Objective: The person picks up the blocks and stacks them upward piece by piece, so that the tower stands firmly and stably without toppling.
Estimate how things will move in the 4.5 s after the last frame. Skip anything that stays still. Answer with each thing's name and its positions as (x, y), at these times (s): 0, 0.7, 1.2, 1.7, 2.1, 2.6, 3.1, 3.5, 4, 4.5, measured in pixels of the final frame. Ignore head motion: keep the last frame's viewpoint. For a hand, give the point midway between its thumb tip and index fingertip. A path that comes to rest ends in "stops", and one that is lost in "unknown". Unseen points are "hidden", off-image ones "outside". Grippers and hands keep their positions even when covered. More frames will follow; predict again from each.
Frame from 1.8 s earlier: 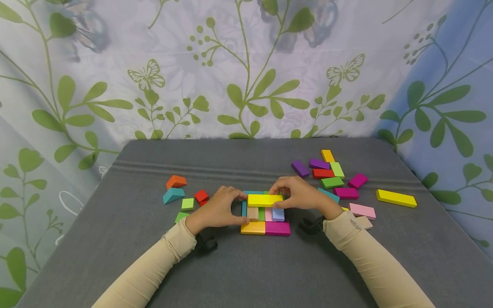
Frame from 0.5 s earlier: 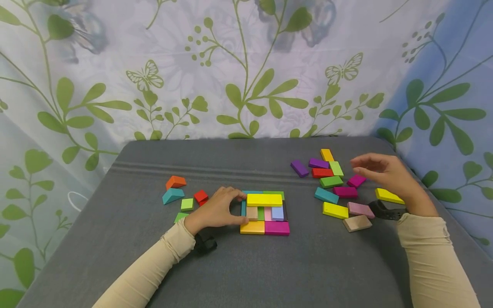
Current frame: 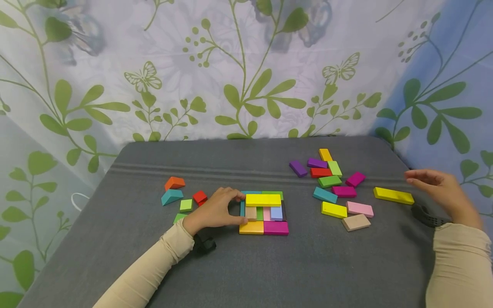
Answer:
long yellow block: (394, 196) (392, 194) (372, 185) (345, 181) (324, 183) (300, 190) (282, 200) (273, 206) (265, 210) (264, 211)
right hand: (406, 179) (409, 198) (385, 188) (359, 184) (338, 186) (314, 192) (296, 202) (286, 208) (278, 214) (276, 215)

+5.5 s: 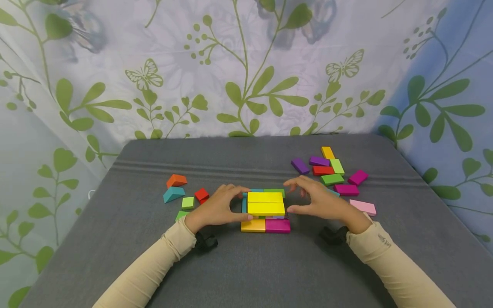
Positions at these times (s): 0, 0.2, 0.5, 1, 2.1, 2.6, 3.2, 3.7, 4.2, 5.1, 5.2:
short yellow block: (338, 209) (338, 209) (334, 207) (318, 215) (262, 200) stops
teal rectangular block: (334, 192) (334, 192) (334, 192) (334, 192) (334, 192) (334, 192) (326, 194) (321, 200) (306, 198) (272, 200) (272, 200)
right hand: (291, 200) (316, 199) (340, 211) (322, 219) (266, 202) (275, 196) (329, 190) (326, 203) (312, 200) (278, 202) (277, 202)

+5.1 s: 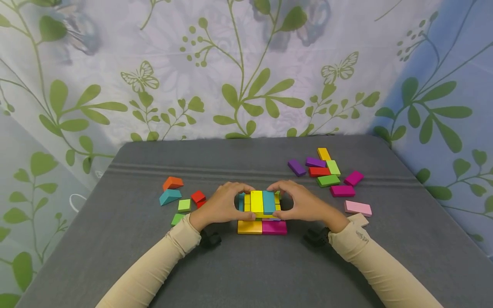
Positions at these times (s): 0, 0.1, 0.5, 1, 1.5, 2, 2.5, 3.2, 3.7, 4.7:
natural wood block: (358, 220) (358, 220) (358, 220) (358, 220) (355, 222) (353, 223) (338, 211) (301, 199) (285, 193) (263, 193)
right hand: (274, 203) (274, 204) (282, 200) (326, 209) (363, 218) (363, 225) (350, 215) (312, 200) (295, 195) (273, 194)

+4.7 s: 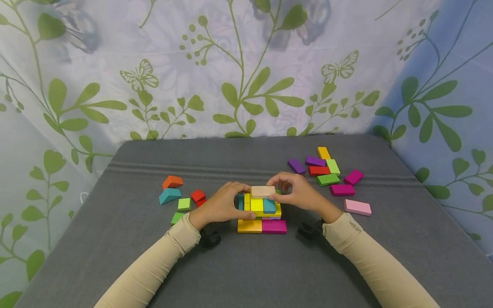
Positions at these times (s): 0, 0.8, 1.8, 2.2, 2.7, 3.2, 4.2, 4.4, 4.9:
light pink block: (357, 207) (357, 207) (357, 211) (352, 210) (332, 205) (315, 198) (272, 207) (267, 206) (263, 203)
right hand: (273, 193) (322, 188) (365, 212) (361, 210) (341, 206) (323, 202) (282, 210) (276, 209) (272, 207)

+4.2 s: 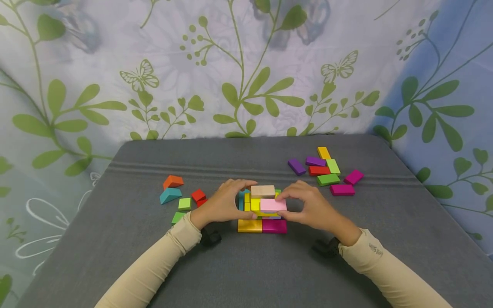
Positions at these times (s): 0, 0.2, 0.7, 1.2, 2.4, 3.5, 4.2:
light pink block: (273, 205) (268, 204) (264, 201) stops
purple block: (297, 166) (297, 166) (297, 166) (297, 166) (295, 166) (268, 185) (264, 187)
right hand: (283, 209) (277, 208) (273, 206) (275, 197) (305, 171) (281, 188) (276, 189)

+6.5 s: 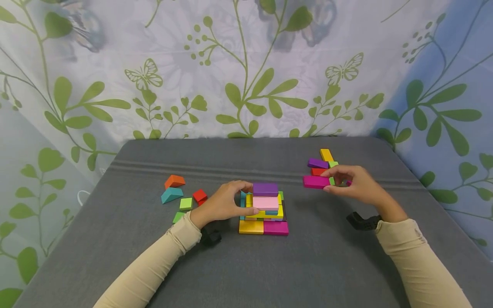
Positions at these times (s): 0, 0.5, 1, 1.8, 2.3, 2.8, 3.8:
magenta block: (317, 182) (297, 185) (273, 202) (265, 200) stops
green rectangular block: (332, 181) (332, 181) (332, 181) (332, 181) (332, 181) (332, 181) (318, 187)
right hand: (330, 185) (310, 189) (287, 205) (278, 202) (281, 202) (320, 176) (328, 190)

